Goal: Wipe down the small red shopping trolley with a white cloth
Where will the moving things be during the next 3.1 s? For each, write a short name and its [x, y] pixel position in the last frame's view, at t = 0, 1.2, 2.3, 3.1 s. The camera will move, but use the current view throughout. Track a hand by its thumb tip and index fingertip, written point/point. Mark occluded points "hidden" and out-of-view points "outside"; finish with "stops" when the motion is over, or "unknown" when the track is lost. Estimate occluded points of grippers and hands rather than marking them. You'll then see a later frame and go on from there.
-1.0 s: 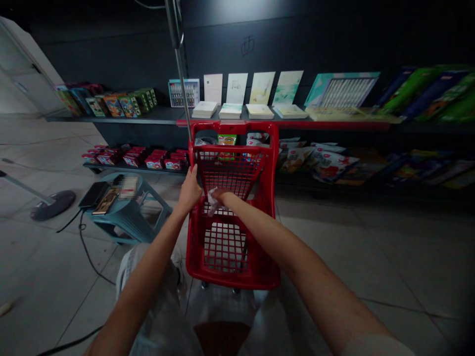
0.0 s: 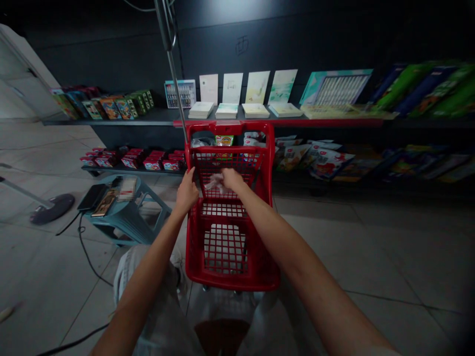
white cloth: [215, 182] [230, 169] [224, 201] [232, 165]
right hand: [220, 181]/[220, 175] [231, 175]/[231, 169] [221, 201]/[224, 197] [240, 162]/[236, 161]

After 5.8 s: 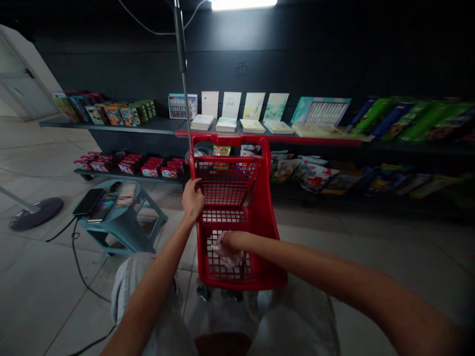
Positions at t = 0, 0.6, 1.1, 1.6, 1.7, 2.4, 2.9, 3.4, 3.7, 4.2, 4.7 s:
small red shopping trolley: [233, 216] [225, 209] [225, 206] [215, 206] [215, 206] [215, 206] [215, 206] [215, 206] [215, 206] [215, 203] [217, 202]
white cloth: [226, 252] [229, 229] [244, 204] [233, 215] stops
left hand: [198, 190]/[201, 179] [199, 209]/[204, 209] [191, 203]/[199, 195] [144, 198]/[147, 191] [119, 201]/[116, 193] [108, 222]/[99, 216] [107, 222]/[101, 217] [111, 209]/[104, 200] [165, 205]/[168, 201] [244, 273]/[234, 264] [236, 269]/[227, 262]
right hand: [221, 259]/[218, 251] [235, 231]/[231, 230] [255, 209]/[246, 212] [242, 211]/[238, 216] stops

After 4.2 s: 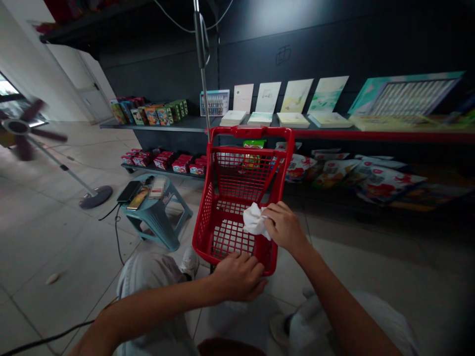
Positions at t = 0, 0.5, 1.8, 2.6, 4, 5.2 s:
small red shopping trolley: [240, 205] [242, 203] [239, 194] [283, 197] [273, 192] [271, 184]
white cloth: [255, 220] [257, 222] [255, 197] [225, 224] [229, 207] [302, 170]
left hand: [268, 288]/[256, 275] [258, 281]/[247, 271] [233, 243]/[219, 243] [226, 226]/[223, 231] [233, 223]/[229, 211] [239, 203]/[238, 200]
right hand: [266, 215]/[262, 222] [268, 219]/[264, 225] [264, 195]/[262, 198] [223, 227]/[223, 219] [234, 209]/[227, 203] [314, 191]/[300, 176]

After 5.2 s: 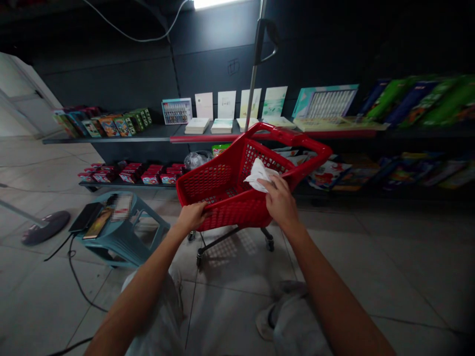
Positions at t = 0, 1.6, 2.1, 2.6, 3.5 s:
white cloth: [259, 175] [217, 211] [249, 197] [281, 183] hidden
left hand: [209, 213]/[208, 210] [216, 210]/[214, 202] stops
right hand: [270, 193]/[258, 180] [199, 222]/[201, 217] unknown

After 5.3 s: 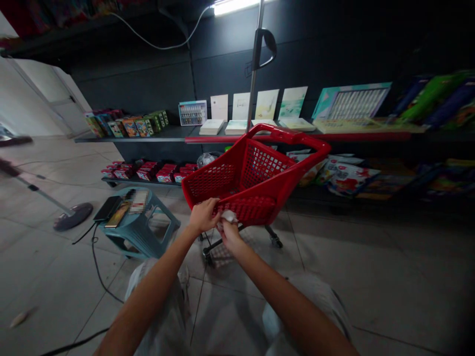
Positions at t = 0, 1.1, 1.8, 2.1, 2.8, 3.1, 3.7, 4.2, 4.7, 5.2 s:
white cloth: [229, 217] [266, 204] [225, 216] [241, 210] [237, 191] [226, 196] [265, 185] [297, 166] [293, 168] [288, 169]
left hand: [220, 212]/[220, 201] [222, 214]/[220, 201] [220, 206]/[216, 200] [219, 207]/[216, 200] [219, 208]/[217, 201] [213, 211]/[215, 202] [214, 210]/[212, 202] [205, 203]/[203, 202] [195, 194]/[193, 199] [193, 191]/[192, 197]
right hand: [219, 217]/[224, 215] [258, 204]/[262, 202] [218, 215]/[217, 217] [245, 206]/[243, 204] [241, 198]/[234, 192] [227, 207]/[224, 196] [270, 193]/[265, 184] [306, 173]/[303, 166] [301, 171]/[300, 165] [292, 168]/[297, 168]

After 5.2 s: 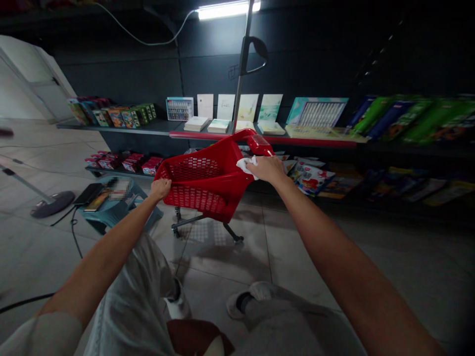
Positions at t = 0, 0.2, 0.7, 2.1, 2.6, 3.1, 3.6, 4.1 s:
small red shopping trolley: [212, 181] [214, 180] [211, 181] [199, 182] [190, 188] [190, 186] [192, 181] [195, 180]
white cloth: [246, 165] [246, 165] [245, 166] [225, 159] [221, 151] [217, 158] [218, 170] [216, 167]
left hand: [170, 181]/[169, 187] [171, 181]/[169, 187] [170, 182]/[171, 184] [206, 180]/[204, 188] [198, 192]/[183, 201] [202, 191]/[186, 197] [210, 179]/[197, 188] [211, 179]/[198, 186]
right hand: [247, 164]/[254, 164] [247, 164]/[255, 164] [243, 163]/[251, 164] [226, 159]/[232, 157] [222, 148]/[228, 147] [218, 158]/[224, 155] [219, 169]/[223, 167] [218, 173]/[218, 167]

